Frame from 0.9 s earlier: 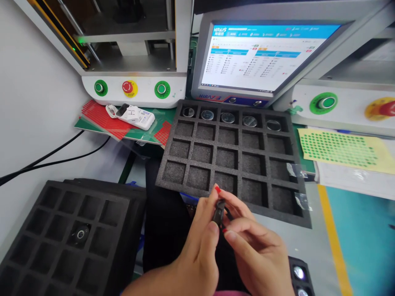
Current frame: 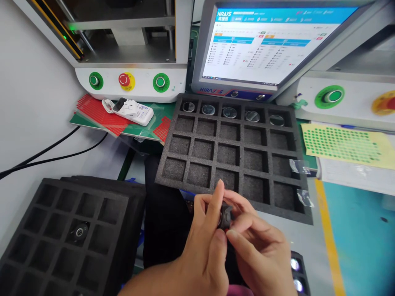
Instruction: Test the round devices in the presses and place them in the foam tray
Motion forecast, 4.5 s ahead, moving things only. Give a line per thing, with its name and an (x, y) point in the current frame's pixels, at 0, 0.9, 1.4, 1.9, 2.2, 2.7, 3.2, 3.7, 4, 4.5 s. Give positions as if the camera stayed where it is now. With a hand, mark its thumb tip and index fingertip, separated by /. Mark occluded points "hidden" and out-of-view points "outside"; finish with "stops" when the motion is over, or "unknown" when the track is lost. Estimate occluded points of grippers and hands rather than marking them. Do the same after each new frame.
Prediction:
round black watch device: (225, 217) (221, 233) (205, 220) (222, 229) (225, 232) (232, 241) (228, 240) (229, 244) (239, 249) (203, 219)
right hand: (224, 225)/(227, 240) (220, 248)/(232, 198) (251, 233)/(256, 212) (223, 234)/(211, 222) (227, 230)/(215, 230) (237, 238)/(228, 241) (231, 247)/(215, 233) (221, 247)/(219, 232) (224, 250)/(227, 236) (222, 222)/(215, 209)

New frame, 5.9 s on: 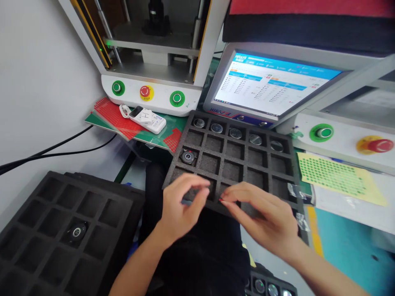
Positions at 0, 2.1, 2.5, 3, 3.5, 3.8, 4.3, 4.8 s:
round black watch device: (77, 232) (149, 230) (209, 223) (216, 226) (213, 228) (212, 234) (212, 239) (211, 244)
small red sticker: (222, 198) hidden (212, 235) (220, 237) (217, 239) (216, 245) hidden hidden
left hand: (205, 186)/(209, 184) (154, 225)/(156, 215) (200, 229)/(203, 204) (210, 242)/(209, 204) (207, 245)/(206, 207) (206, 246)/(209, 209) unknown
right hand: (226, 198)/(225, 203) (188, 255)/(191, 268) (213, 233)/(215, 246) (224, 234)/(225, 249) (221, 232)/(222, 249) (219, 239)/(220, 252) (220, 242)/(219, 258) (216, 249)/(222, 263)

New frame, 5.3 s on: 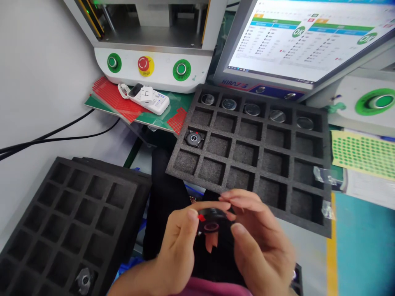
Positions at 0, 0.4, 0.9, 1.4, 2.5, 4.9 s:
round black watch device: (212, 222) (221, 220) (232, 232) (230, 230) (250, 225) (201, 202)
left hand: (193, 204)/(229, 211) (229, 229)/(239, 232) (232, 239)/(242, 236) (225, 234)/(235, 225) (233, 224)/(244, 222) (201, 213)/(204, 194)
right hand: (237, 221)/(233, 210) (225, 222)/(212, 213) (231, 229)/(224, 228) (236, 227)/(229, 233) (263, 233)/(250, 223) (176, 112)/(175, 114)

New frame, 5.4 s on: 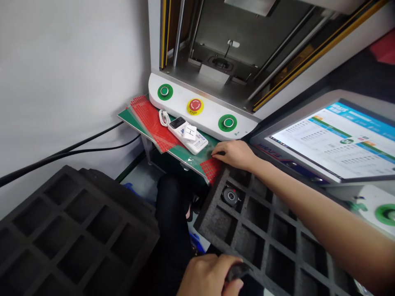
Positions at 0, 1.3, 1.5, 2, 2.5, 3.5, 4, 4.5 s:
round black watch device: (239, 272) (231, 261) (232, 263) (229, 270) outside outside outside outside
left hand: (235, 286)/(244, 263) (227, 273)/(237, 253) (227, 273)/(238, 253) (231, 277)/(235, 252) outside/(281, 290) outside outside outside
right hand: (214, 154)/(212, 156) (213, 155)/(215, 157) (209, 155)/(214, 155) (235, 158)/(231, 162) outside outside outside outside

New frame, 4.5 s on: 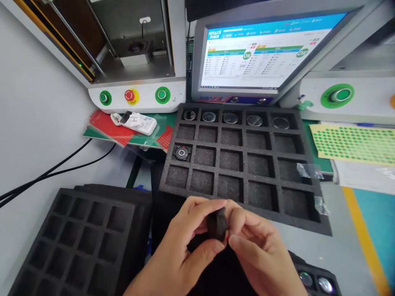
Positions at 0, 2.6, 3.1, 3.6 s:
round black watch device: (217, 224) hidden hidden (276, 268)

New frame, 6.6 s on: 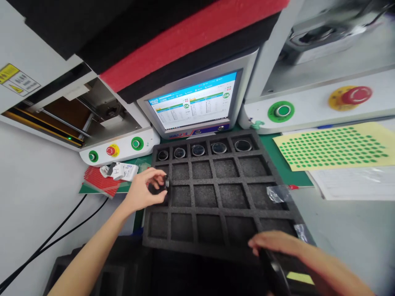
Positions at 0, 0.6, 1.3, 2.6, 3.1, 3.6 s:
round black watch device: (158, 184) (177, 156) (180, 165) (188, 150) stops
round black watch device: (273, 270) (224, 150) (218, 154) (207, 145) stops
left hand: (165, 189)/(168, 177) (180, 163)/(181, 153) (179, 172)/(181, 160) (107, 109)/(104, 110) unknown
right hand: (266, 289)/(258, 243) (220, 157)/(222, 147) (214, 161)/(213, 151) (332, 23)/(335, 45) unknown

